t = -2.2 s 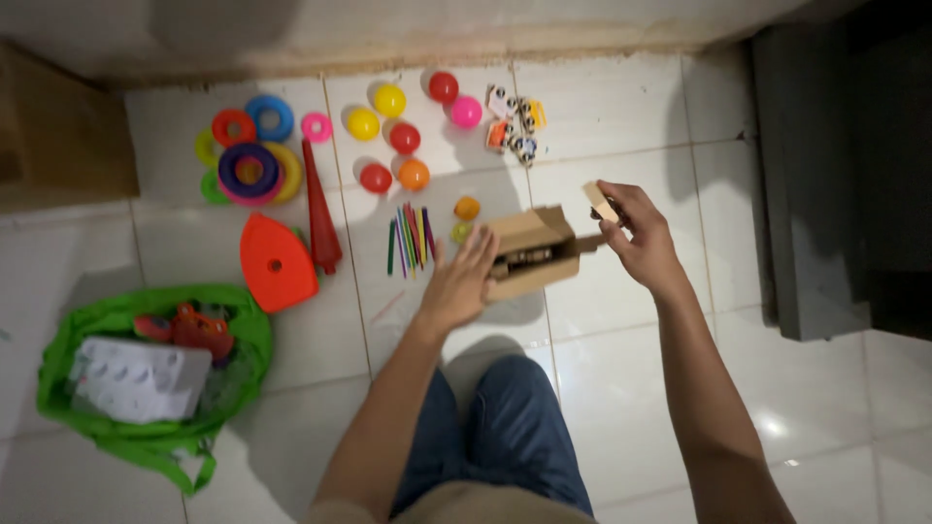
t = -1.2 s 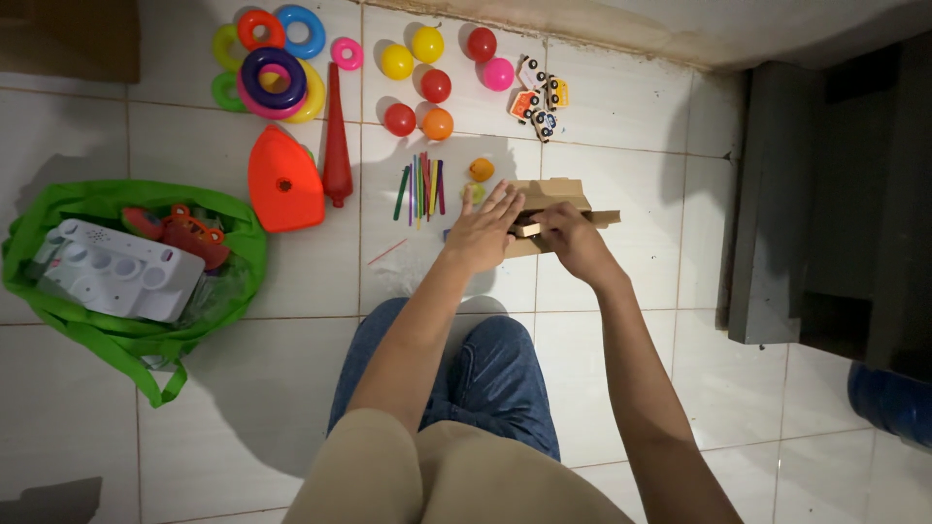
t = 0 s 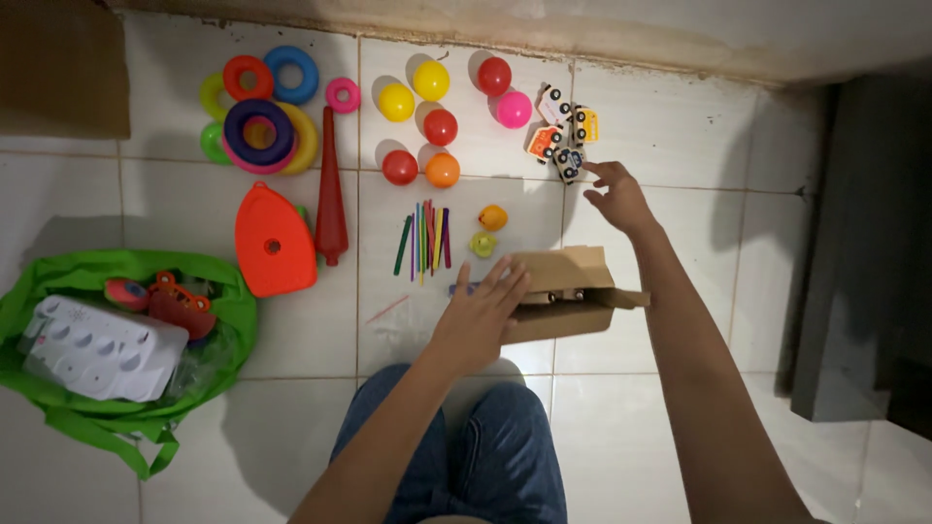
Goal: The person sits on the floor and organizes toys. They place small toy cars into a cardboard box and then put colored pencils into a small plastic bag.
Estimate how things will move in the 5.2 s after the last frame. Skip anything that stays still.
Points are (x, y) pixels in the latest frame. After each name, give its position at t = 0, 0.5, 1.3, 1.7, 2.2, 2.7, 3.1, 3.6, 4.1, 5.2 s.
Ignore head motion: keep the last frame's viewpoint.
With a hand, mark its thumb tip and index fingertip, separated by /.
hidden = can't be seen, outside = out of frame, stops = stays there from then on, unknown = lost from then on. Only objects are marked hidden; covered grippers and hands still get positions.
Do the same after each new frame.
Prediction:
blue and white toy car: (569, 163) (566, 162) (625, 181) (620, 286) (563, 323) (546, 320) hidden hidden hidden hidden
yellow toy bus: (584, 125) (584, 125) (584, 125) (584, 125) (584, 125) (584, 125) (584, 125) (584, 125) (571, 140) (593, 223)
white and pink toy car: (553, 105) (553, 105) (553, 105) (553, 105) (553, 105) (553, 105) (553, 105) (553, 105) (553, 105) (582, 192)
left hand: (513, 326)/(524, 278) (516, 329)/(528, 277) (515, 328)/(529, 278) (519, 323)/(527, 273) (526, 322)/(536, 273) (521, 325)/(532, 277) (519, 333)/(529, 285) (506, 337)/(518, 287) stops
right hand: (587, 196)/(585, 165) (561, 188)/(571, 143) (615, 194)/(637, 168) (611, 300)/(632, 263) (568, 322)/(578, 300) (573, 307)/(581, 291) (616, 252)/(620, 237) (598, 166)/(605, 140) (563, 163)/(575, 127) (597, 212)/(587, 203)

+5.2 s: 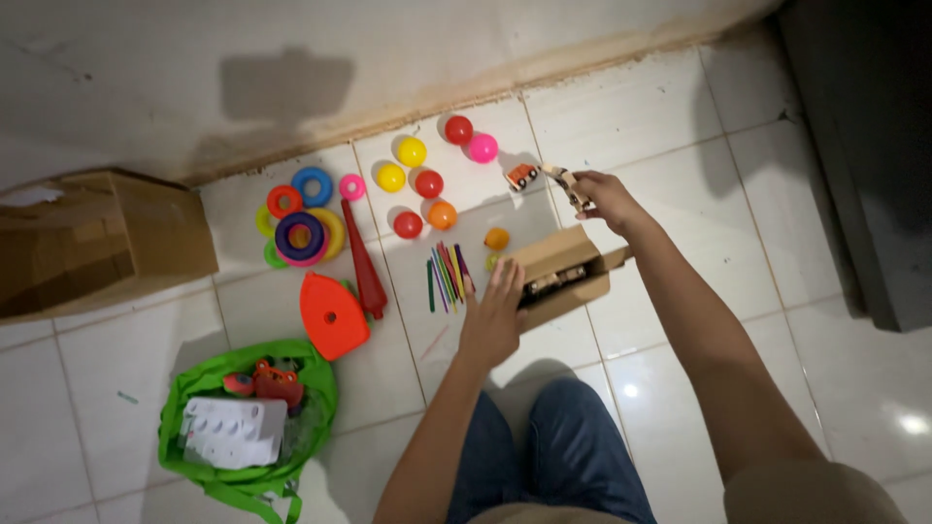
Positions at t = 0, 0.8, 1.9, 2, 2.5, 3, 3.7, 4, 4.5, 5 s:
Traffic Train cardboard box: (553, 277) (560, 281) (558, 278) (550, 275) (547, 279) (552, 282) (552, 288) (547, 286) (554, 286) (559, 258)
yellow toy bus: (580, 196) (624, 277) (585, 295) (591, 286) (568, 277) hidden hidden hidden hidden hidden
white and pink toy car: (559, 175) (582, 261) hidden hidden hidden hidden hidden hidden hidden hidden
orange toy truck: (521, 175) (521, 175) (521, 175) (521, 175) (521, 175) (521, 175) (521, 175) (517, 174) (516, 161) (582, 202)
left hand: (524, 315)/(519, 269) (527, 311)/(521, 266) (525, 317)/(527, 280) (518, 316)/(518, 284) (518, 327)/(510, 285) (512, 320)/(511, 291) (517, 334)/(516, 302) (515, 334)/(514, 303) (513, 334)/(518, 302) (509, 305)/(516, 272)
right hand: (576, 186)/(569, 182) (628, 275)/(601, 251) (584, 296)/(562, 268) (601, 285)/(576, 258) (578, 282)/(564, 267) (590, 295)/(568, 283) (520, 161)/(503, 148) (535, 181)/(514, 171) (524, 173)/(515, 150) (594, 216)/(583, 198)

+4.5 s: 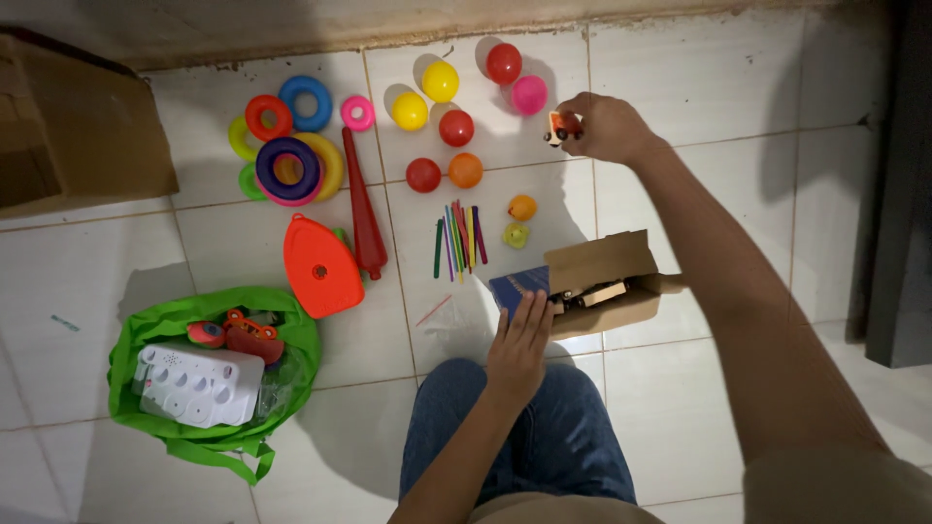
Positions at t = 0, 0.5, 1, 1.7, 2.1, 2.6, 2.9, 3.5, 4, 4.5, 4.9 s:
Traffic Train cardboard box: (593, 287) (602, 255) (584, 244) (585, 258) (590, 257) (590, 258) (594, 266) (594, 270) (594, 269) (590, 261) (602, 270)
orange toy truck: (564, 128) (665, 212) (617, 259) (602, 250) (628, 263) (620, 266) (609, 275) (625, 278) (612, 280) (607, 258) (618, 271)
left hand: (537, 333)/(549, 301) (535, 298)/(550, 264) (525, 286)/(539, 253) (542, 297)/(545, 263) (548, 311)/(545, 285) (542, 303)/(544, 300) (550, 311)/(543, 306) (552, 314)/(559, 280) (553, 317)/(565, 277) (548, 294)/(551, 265) (558, 333)/(554, 315)
right hand: (571, 145)/(564, 114) (674, 228)/(665, 205) (632, 263)/(625, 255) (623, 257)/(619, 243) (653, 291)/(652, 259) (631, 284)/(626, 253) (628, 282)/(621, 269) (639, 286)/(643, 276) (622, 286)/(615, 277) (605, 283)/(594, 273) (662, 300)/(640, 280)

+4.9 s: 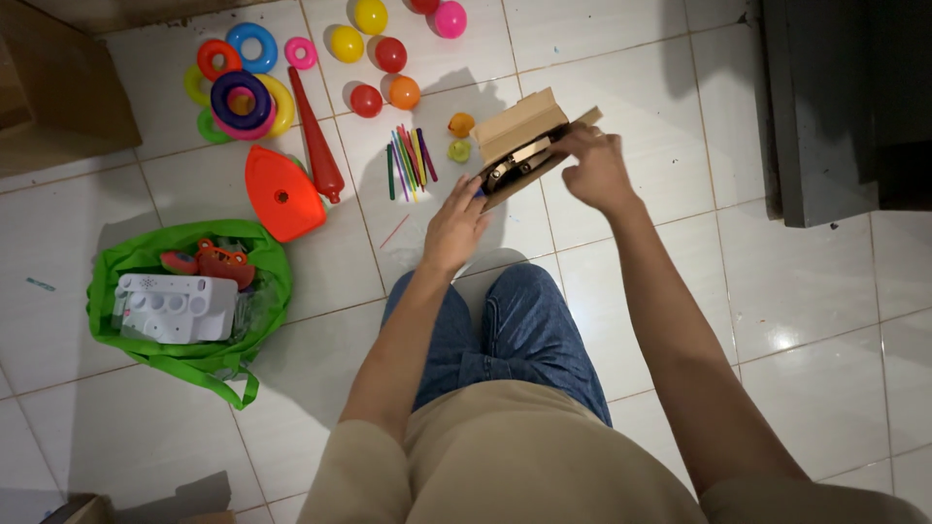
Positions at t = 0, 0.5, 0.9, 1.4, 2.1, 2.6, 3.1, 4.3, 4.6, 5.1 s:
Traffic Train cardboard box: (520, 150) (521, 151) (524, 151) (517, 151) (538, 145) (532, 153) (527, 149) (505, 153) (544, 152) (566, 95)
left hand: (490, 217)/(484, 201) (474, 180)/(461, 167) (470, 182)/(466, 158) (483, 176)/(482, 160) (498, 185)/(504, 167) (487, 171)/(502, 146) (495, 181)/(498, 167) (497, 184)/(503, 161) (450, 164)/(443, 132) (463, 173)/(468, 151)
right hand: (574, 168)/(552, 152) (556, 159)/(578, 145) (554, 150)/(581, 125) (536, 173)/(566, 132) (566, 144)/(571, 120) (554, 137)/(563, 125) (544, 167)/(546, 127) (523, 174)/(515, 129) (574, 141)/(595, 103) (628, 96)/(626, 102)

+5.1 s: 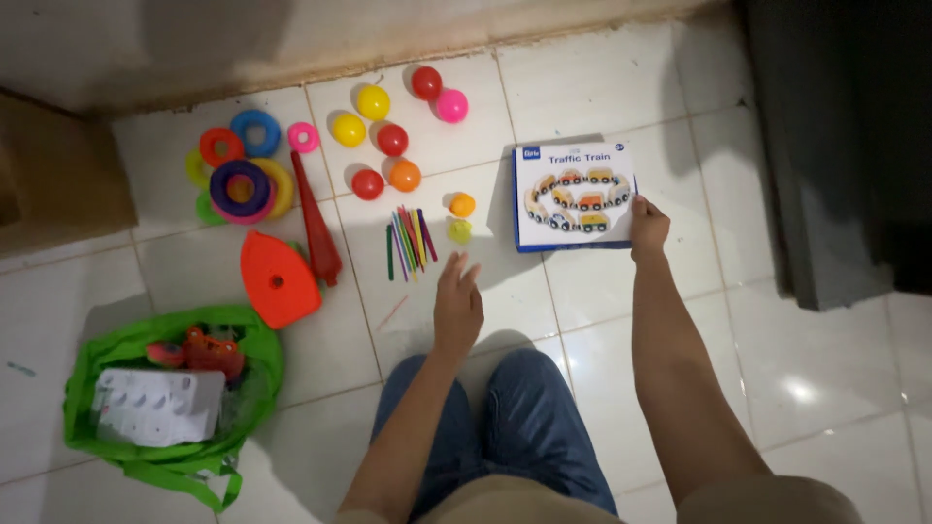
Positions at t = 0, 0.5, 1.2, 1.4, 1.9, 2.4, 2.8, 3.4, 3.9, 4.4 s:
Traffic Train cardboard box: (575, 195) (567, 147) (569, 142) (562, 138) stops
small clear plastic zip bag: (408, 323) (408, 323) (408, 323) (408, 323) (408, 323) (403, 317) (406, 319) (432, 316) (457, 394) (474, 480)
left hand: (472, 288)/(477, 268) (452, 300)/(455, 282) (426, 285)/(428, 263) (405, 286)/(406, 264) (360, 332)/(358, 309) (357, 373)/(354, 349) (369, 356)/(368, 332) (416, 336)/(386, 304) (447, 376)/(443, 370) (445, 470)/(432, 465)
right hand: (637, 197)/(635, 200) (629, 144)/(628, 146) (602, 149)/(633, 133) (543, 183)/(553, 157) (409, 316)/(392, 307) (416, 313)/(398, 296) (421, 318)/(417, 313) (438, 310)/(443, 303) (465, 381)/(471, 365) (502, 433)/(507, 426)

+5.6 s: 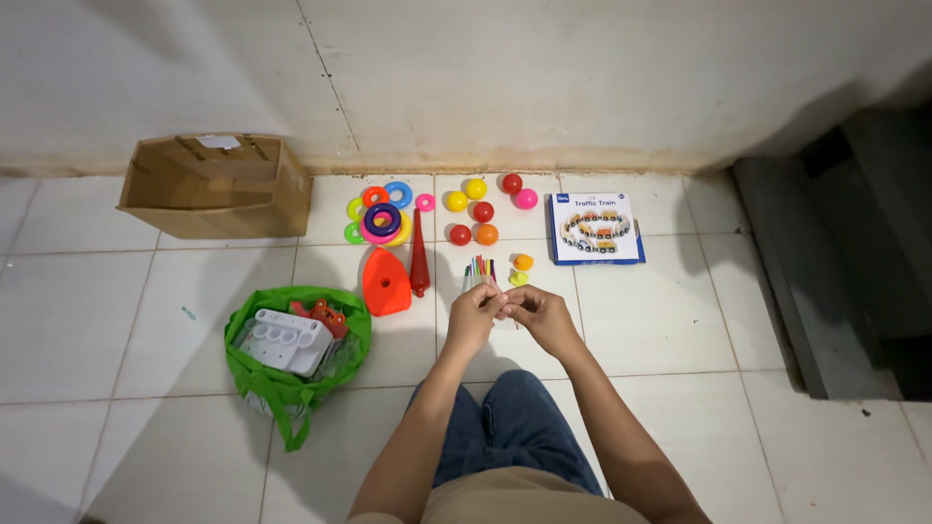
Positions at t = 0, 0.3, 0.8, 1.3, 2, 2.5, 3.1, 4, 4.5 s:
small clear plastic zip bag: (502, 310) (498, 302) (490, 283) (489, 284) (466, 284) (448, 291) (446, 276) (443, 277) (465, 265)
yellow colored pencil: (488, 269) (488, 269) (488, 269) (488, 269) (488, 269) (488, 269) (488, 269) (496, 275) (500, 223)
left hand: (503, 298)/(503, 304) (497, 291)/(494, 297) (479, 281)/(471, 290) (483, 295)/(482, 277) (450, 294)/(450, 273) (441, 296)/(440, 281) (429, 274)/(429, 269) (428, 277)/(427, 268) (449, 266)/(448, 262)
right hand: (506, 307)/(504, 301) (508, 295)/(502, 297) (505, 272)/(508, 268) (494, 283)/(492, 270) (470, 288)/(460, 270) (456, 291)/(441, 275) (506, 259)/(504, 257) (498, 287)/(500, 285) (492, 232)/(493, 228)

